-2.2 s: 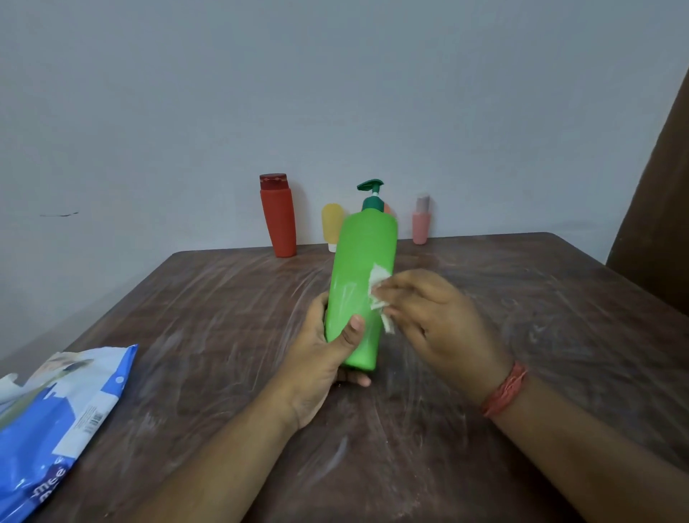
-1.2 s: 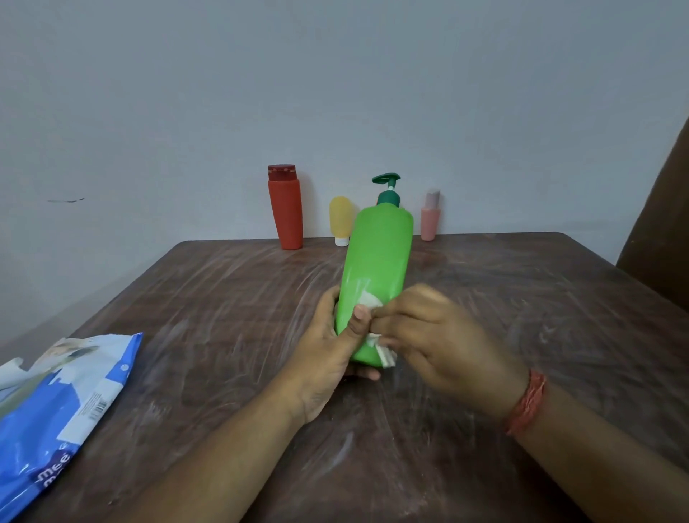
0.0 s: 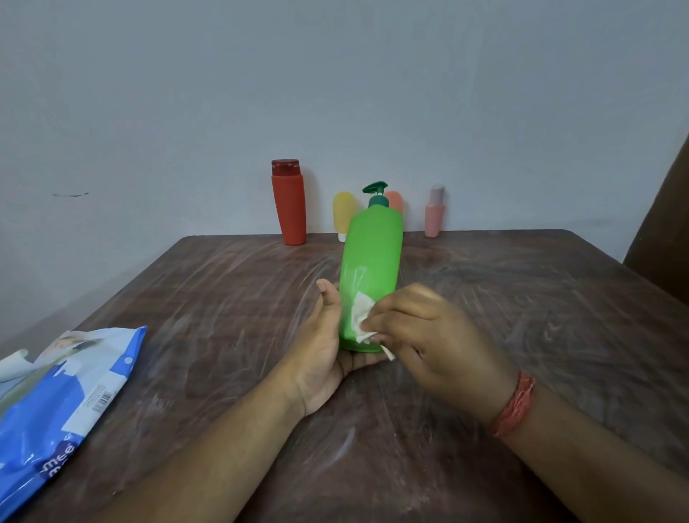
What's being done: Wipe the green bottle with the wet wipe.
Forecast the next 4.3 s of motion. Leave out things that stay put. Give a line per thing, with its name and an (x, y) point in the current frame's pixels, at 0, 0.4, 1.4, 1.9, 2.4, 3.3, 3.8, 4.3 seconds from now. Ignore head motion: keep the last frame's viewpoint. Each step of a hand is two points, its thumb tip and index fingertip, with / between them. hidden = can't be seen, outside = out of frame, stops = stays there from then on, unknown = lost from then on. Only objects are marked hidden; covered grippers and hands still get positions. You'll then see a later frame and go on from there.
green pump bottle: (370, 270) (376, 257) (399, 271) (399, 268) (400, 264) (371, 272) (376, 282) (371, 277)
white wet wipe: (363, 317) (379, 288) (364, 309) (350, 320) (348, 307) (356, 334) (353, 329) (368, 326)
left hand: (327, 277)/(378, 285) (330, 282)/(362, 272) (338, 277)/(378, 275) (320, 276)/(380, 293) (315, 275)/(383, 293) (324, 288)/(385, 299) (332, 291)/(394, 310) (313, 283)/(381, 296)
right hand: (377, 333)/(367, 325) (408, 308)/(380, 280) (394, 323)/(364, 312) (381, 335)/(352, 334) (373, 311)/(354, 314) (378, 345)/(361, 339) (383, 332)/(363, 333) (384, 333)/(368, 331)

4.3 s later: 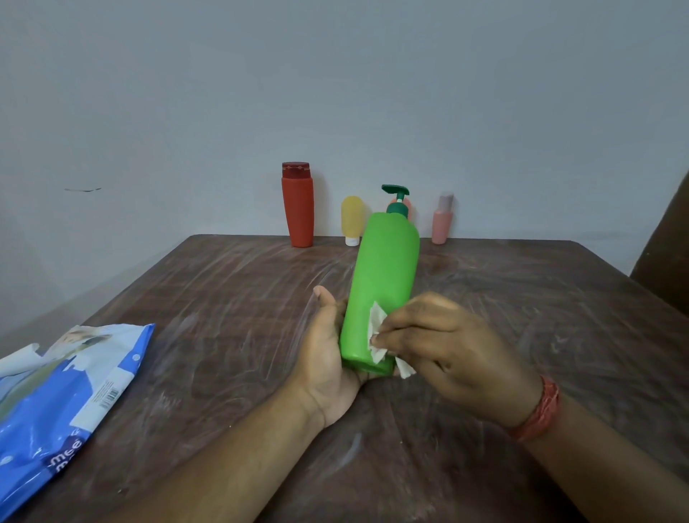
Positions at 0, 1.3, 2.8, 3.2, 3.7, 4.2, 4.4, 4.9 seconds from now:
green pump bottle: (380, 283) (392, 286) (383, 278) (430, 306) (417, 281) (386, 280) (403, 292) (425, 302)
white wet wipe: (378, 332) (345, 337) (402, 296) (484, 253) (365, 311) (399, 287) (456, 235) (482, 233)
left hand: (323, 287)/(389, 302) (319, 281)/(383, 307) (336, 283)/(397, 307) (392, 301)/(415, 314) (344, 278)/(406, 319) (323, 281)/(397, 309) (342, 286)/(409, 320) (373, 296)/(411, 312)
right hand: (394, 340)/(378, 337) (378, 370)/(341, 354) (419, 308)/(405, 295) (494, 254)/(486, 240) (392, 340)/(364, 321) (421, 307)/(402, 283) (476, 255)/(460, 232) (495, 256)/(480, 232)

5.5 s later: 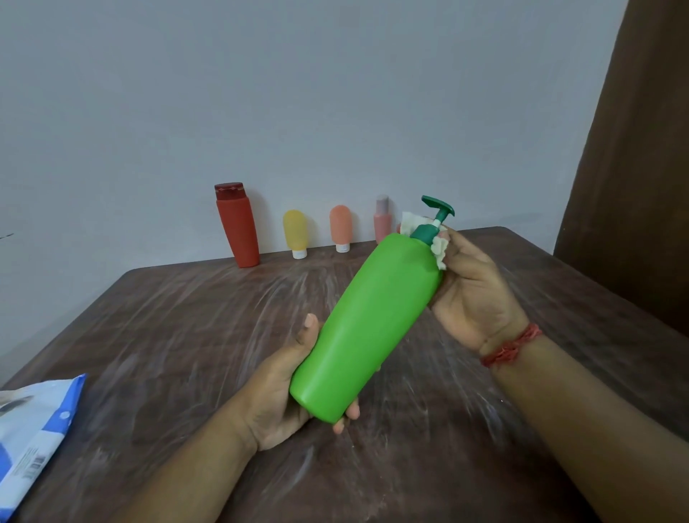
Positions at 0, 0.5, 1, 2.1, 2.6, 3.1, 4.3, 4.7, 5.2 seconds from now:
green pump bottle: (372, 317) (388, 333) (379, 331) (294, 273) (278, 270) (275, 254) (272, 296) (270, 288) (299, 270)
white wet wipe: (433, 237) (481, 220) (443, 235) (281, 330) (321, 340) (303, 355) (302, 335) (318, 322) (345, 320)
left hand: (316, 318)/(370, 342) (337, 323)/(373, 346) (330, 323)/(365, 344) (258, 302)/(315, 307) (246, 300)/(304, 300) (245, 289)/(296, 291) (250, 292)/(295, 295) (240, 291)/(293, 289) (299, 314)/(302, 288)
right hand: (430, 242)/(411, 222) (497, 215)/(491, 214) (453, 230)/(439, 230) (303, 353)/(276, 344) (315, 348)/(328, 346) (316, 351)/(320, 324) (309, 333)/(313, 342) (327, 325)/(324, 331) (340, 316)/(343, 311)

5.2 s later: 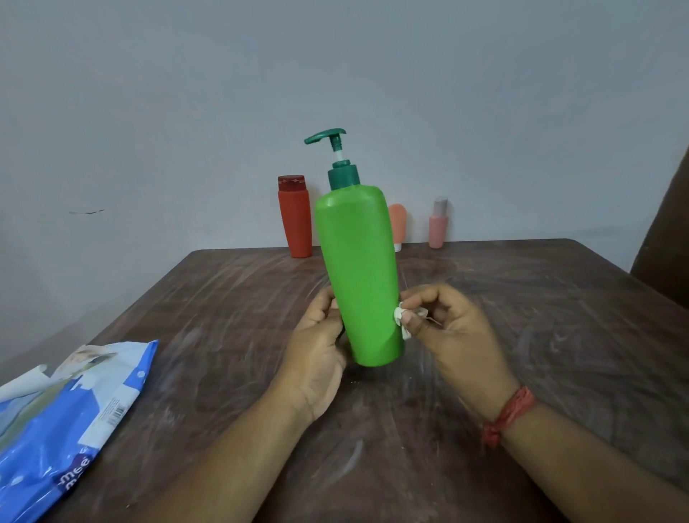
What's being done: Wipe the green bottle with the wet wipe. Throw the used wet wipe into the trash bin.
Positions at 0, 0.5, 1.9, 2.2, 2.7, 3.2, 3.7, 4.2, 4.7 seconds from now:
green pump bottle: (360, 264) (373, 282) (429, 256) (469, 233) (488, 199) (488, 192) (488, 191) (490, 201) (490, 201)
white wet wipe: (404, 319) (402, 338) (534, 285) (557, 259) (565, 248) (568, 248) (563, 248) (553, 248) (467, 314)
left hand: (356, 308)/(361, 283) (338, 308)/(358, 295) (458, 317)/(404, 294) (493, 286)/(442, 266) (504, 239)/(458, 224) (499, 232)/(461, 223) (499, 231)/(461, 222) (506, 244)/(463, 234) (428, 294)/(408, 275)
right hand: (398, 314)/(403, 310) (396, 332)/(402, 326) (538, 279)/(543, 282) (561, 252)/(567, 253) (572, 241)/(576, 241) (573, 239)/(579, 241) (569, 241)/(576, 240) (552, 240)/(561, 241) (462, 307)/(469, 304)

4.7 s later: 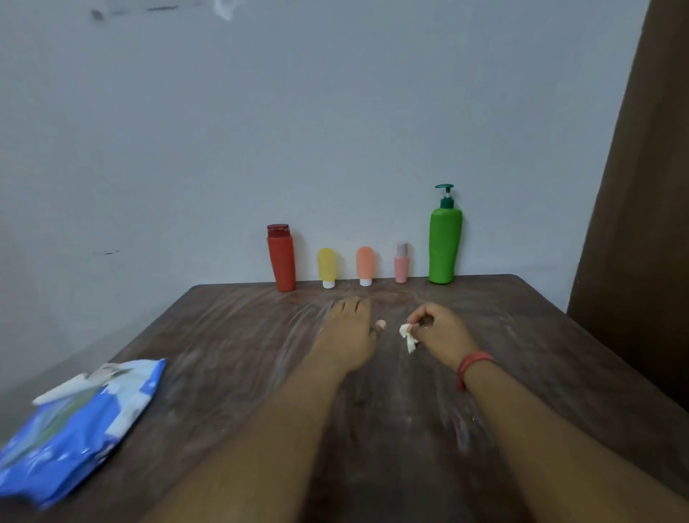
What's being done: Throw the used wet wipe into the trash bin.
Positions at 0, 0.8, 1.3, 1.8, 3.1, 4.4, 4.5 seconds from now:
white wet wipe: (409, 335) (351, 345) (349, 300) (330, 334) (37, 332) outside outside
left hand: (379, 319)/(366, 305) (340, 338)/(342, 344) (339, 296)/(339, 298) (308, 330)/(309, 326) outside outside outside
right hand: (407, 330)/(410, 327) (355, 343)/(356, 338) (354, 295)/(353, 295) (337, 324)/(332, 326) (51, 336)/(70, 317) outside/(9, 400) outside/(15, 411)

